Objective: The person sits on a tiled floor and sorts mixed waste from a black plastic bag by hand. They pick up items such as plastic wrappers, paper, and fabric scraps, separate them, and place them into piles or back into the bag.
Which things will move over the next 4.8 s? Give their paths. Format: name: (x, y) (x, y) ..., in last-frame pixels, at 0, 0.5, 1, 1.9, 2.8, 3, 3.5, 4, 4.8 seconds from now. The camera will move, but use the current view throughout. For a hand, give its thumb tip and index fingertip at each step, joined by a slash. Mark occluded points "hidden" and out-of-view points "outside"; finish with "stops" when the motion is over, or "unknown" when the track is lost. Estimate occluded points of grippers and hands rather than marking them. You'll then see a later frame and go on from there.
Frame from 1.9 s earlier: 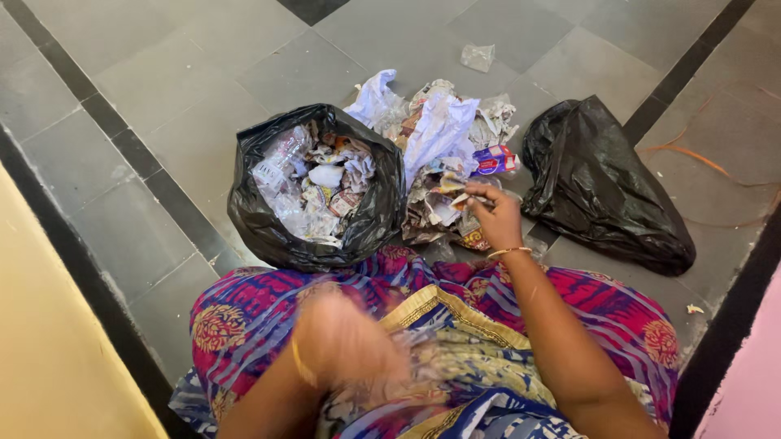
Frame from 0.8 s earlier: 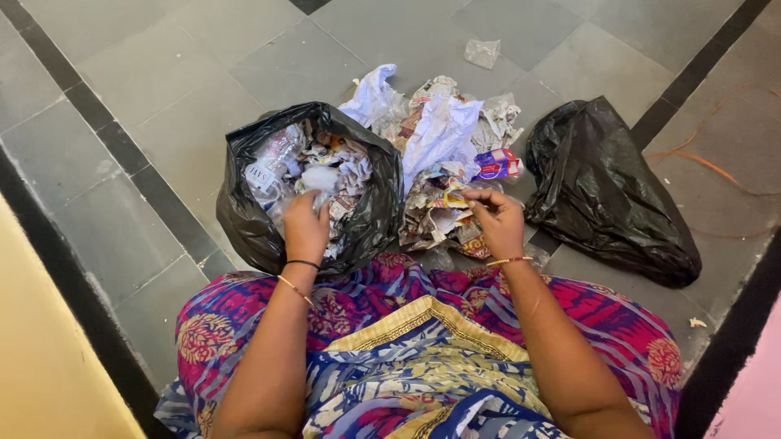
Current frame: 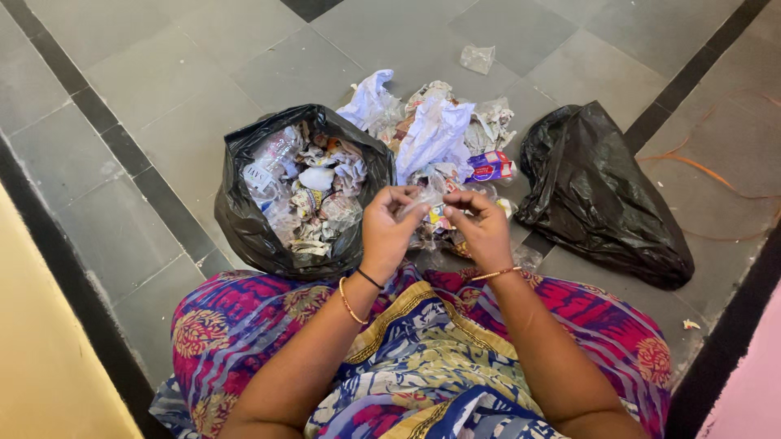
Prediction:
crushed clear plastic cup: (426, 199) (432, 212) (428, 229) (426, 229) (425, 222) (416, 220) (434, 189) (441, 185) (441, 185)
newspaper scrap with yellow stripe: (307, 202) (307, 202) (307, 202) (307, 202) (307, 202) (307, 202) hidden hidden (326, 175)
left hand: (424, 208)/(411, 205) (395, 196)/(420, 198) (420, 213)/(431, 208) (423, 214)/(424, 217) (400, 206)/(408, 205) (396, 203)/(399, 203) (338, 195)/(330, 185) (308, 214)/(304, 207) (313, 187)/(307, 191)
right hand: (446, 210)/(446, 197) (459, 208)/(455, 207) (450, 217)/(444, 215) (441, 223)/(427, 221) (451, 208)/(437, 212) (446, 211)/(435, 215) (462, 199)/(461, 197) (465, 197)/(467, 192) (475, 200)/(479, 184)

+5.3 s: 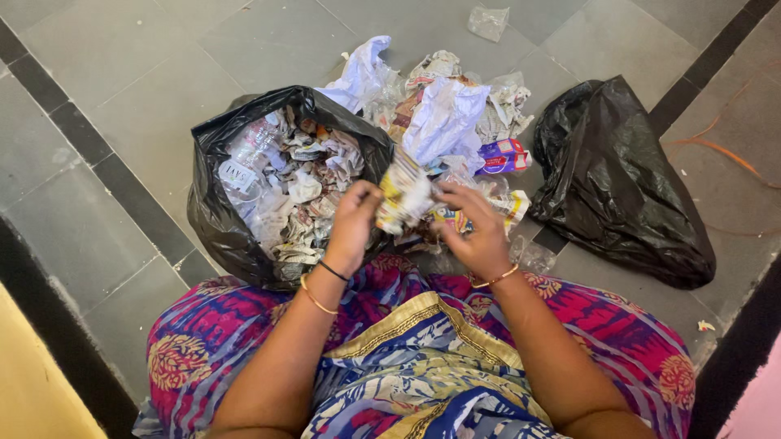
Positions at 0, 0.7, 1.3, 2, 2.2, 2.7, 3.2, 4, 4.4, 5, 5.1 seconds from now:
newspaper scrap with yellow stripe: (404, 195) (434, 217) (437, 207) (435, 216) (437, 215) (456, 176) (457, 160) stops
crushed clear plastic cup: (329, 216) (329, 216) (329, 216) (329, 216) (329, 216) hidden hidden (350, 191) (393, 207) (417, 235) (416, 237)
left hand: (378, 196)/(380, 197) (424, 238)/(421, 202) (392, 214)/(396, 202) (417, 228)/(417, 208) (406, 215)/(407, 209) (380, 201)/(386, 197) (330, 205)/(322, 180) (341, 188)/(335, 184) (391, 204)/(394, 197) (420, 228)/(419, 206) (419, 227)/(421, 218)
right hand: (437, 225)/(442, 200) (446, 213)/(437, 209) (492, 188)/(474, 186) (472, 201)/(482, 199) (480, 196)/(484, 187) (521, 184)/(520, 171) (472, 202)/(478, 190) (492, 199)/(493, 182) (473, 197)/(466, 192) (443, 218)/(438, 210) (441, 221)/(437, 213)

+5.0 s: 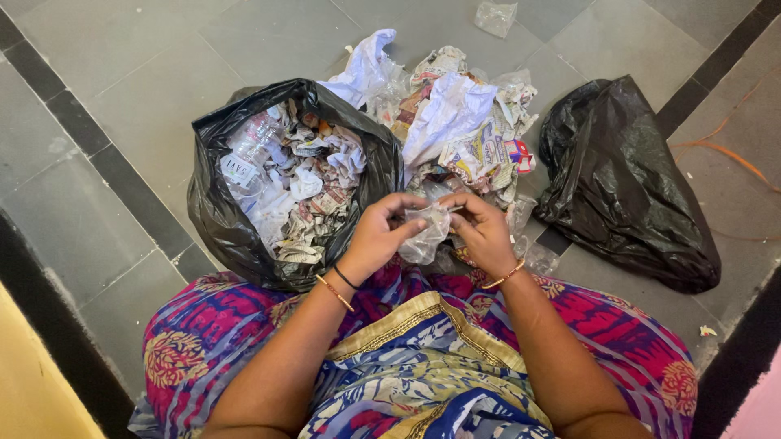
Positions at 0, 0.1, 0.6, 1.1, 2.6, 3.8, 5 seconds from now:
crushed clear plastic cup: (423, 233) (422, 235) (421, 231) (430, 240) (408, 251) (468, 156) (470, 167)
large newspaper sheet with red and blue print: (320, 210) (320, 210) (320, 210) (320, 210) (320, 210) hidden (342, 168)
crumpled newspaper with pink picture: hidden hidden hidden hidden hidden (513, 163) (562, 178)
left hand: (425, 226)/(424, 204) (424, 226)/(426, 216) (408, 211)/(419, 212) (402, 218)/(423, 214) (404, 207)/(415, 225) (325, 210)/(326, 203) (309, 161)/(317, 166)
right hand: (449, 217)/(443, 209) (446, 220)/(442, 212) (446, 217)/(441, 220) (448, 221)/(442, 224) (437, 229)/(428, 233) (461, 204)/(472, 174) (478, 196)/(479, 195)

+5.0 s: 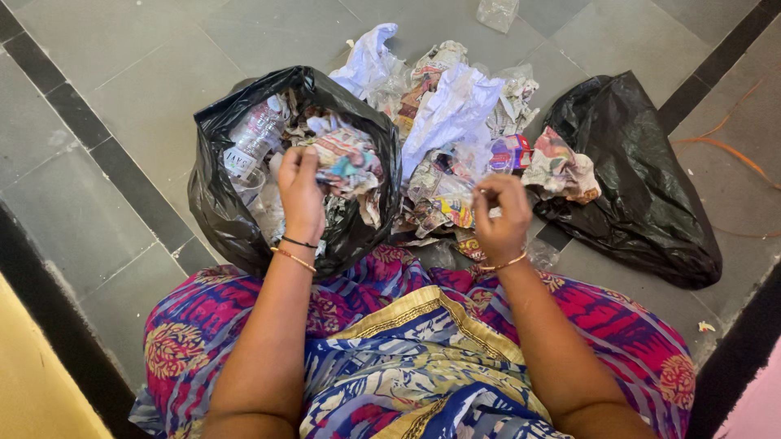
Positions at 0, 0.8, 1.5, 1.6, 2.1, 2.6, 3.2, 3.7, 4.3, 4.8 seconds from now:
large newspaper sheet with red and blue print: (342, 159) (409, 179) (402, 214) (400, 216) (399, 194) (476, 176) (424, 138) (445, 191) (437, 171) (426, 179)
crumpled white lined paper: (325, 124) (325, 124) (325, 124) (325, 124) (325, 124) (325, 124) (325, 124) (325, 124) (334, 142) (353, 175)
left hand: (308, 152)/(316, 158) (403, 209)/(393, 190) (369, 191)/(362, 186) (373, 193)/(369, 186) (341, 182)/(337, 164) (326, 159)/(324, 159) (343, 166)/(342, 165) (347, 175)/(343, 162) (336, 167)/(330, 154) (327, 164)/(325, 140)
right hand: (479, 188)/(480, 187) (449, 203)/(453, 197) (420, 236)/(429, 205) (419, 231)/(429, 214) (449, 213)/(445, 189) (542, 172)/(540, 159) (437, 216)/(450, 168) (444, 218)/(449, 193) (439, 212)/(454, 196) (452, 199)/(452, 191)

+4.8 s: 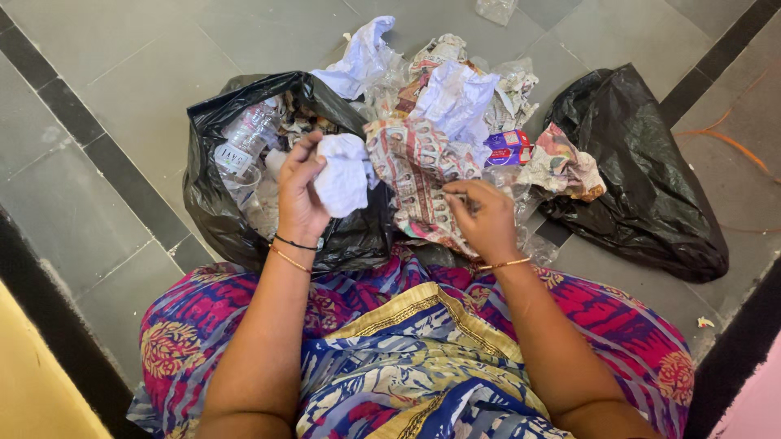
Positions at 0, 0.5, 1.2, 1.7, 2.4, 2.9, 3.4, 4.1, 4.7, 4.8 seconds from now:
large newspaper sheet with red and blue print: (422, 177) (455, 176) (455, 176) (455, 176) (455, 176) (455, 176) (433, 226) (396, 126) (405, 177) (405, 176)
crumpled white lined paper: (343, 174) (387, 228) (416, 192) (408, 184) (435, 175) (448, 163) (456, 166) (472, 87) (459, 137) (457, 137)
long wrinkled white paper sheet: (456, 105) (456, 105) (456, 105) (456, 105) (456, 105) (456, 105) (456, 105) (431, 56) (424, 100) (424, 102)
left hand: (322, 162)/(320, 137) (371, 213)/(393, 180) (416, 203)/(406, 168) (381, 175)/(377, 159) (368, 168)/(368, 163) (385, 195)/(394, 174) (390, 192)/(367, 168) (385, 190)/(376, 151) stops
right hand: (449, 196)/(449, 188) (419, 233)/(431, 188) (433, 206)/(445, 208) (447, 198)/(444, 203) (509, 172)/(515, 165) (475, 197)/(466, 183) (463, 213)/(453, 199) (432, 130)/(434, 88) (404, 164)/(410, 141) (408, 166)/(410, 142)

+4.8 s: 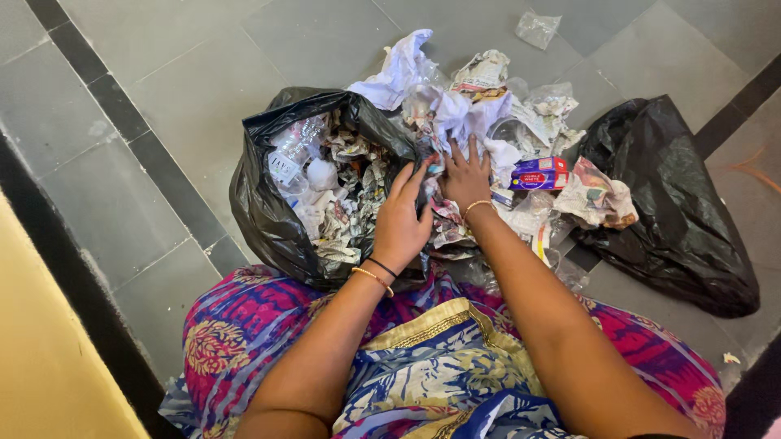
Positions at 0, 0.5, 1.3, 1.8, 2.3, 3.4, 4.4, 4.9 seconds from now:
open black garbage bag: (326, 187) (328, 184) (337, 187) (341, 185) (339, 182) (351, 183) (343, 174) (343, 172)
large newspaper sheet with red and blue print: (439, 189) (440, 181) (460, 183) stops
crumpled white lined paper: (494, 152) (493, 154) (508, 161) stops
left hand: (428, 206)/(423, 164) (429, 208)/(425, 164) (440, 210)/(446, 177) (414, 203)/(426, 188) (355, 213)/(355, 206) (516, 428)/outside (313, 308)/(335, 277) (47, 148)/(48, 144)
right hand: (442, 179)/(445, 154) (454, 181)/(454, 154) (455, 194)/(456, 173) (441, 238)/(451, 206) (444, 231)/(447, 208) stops

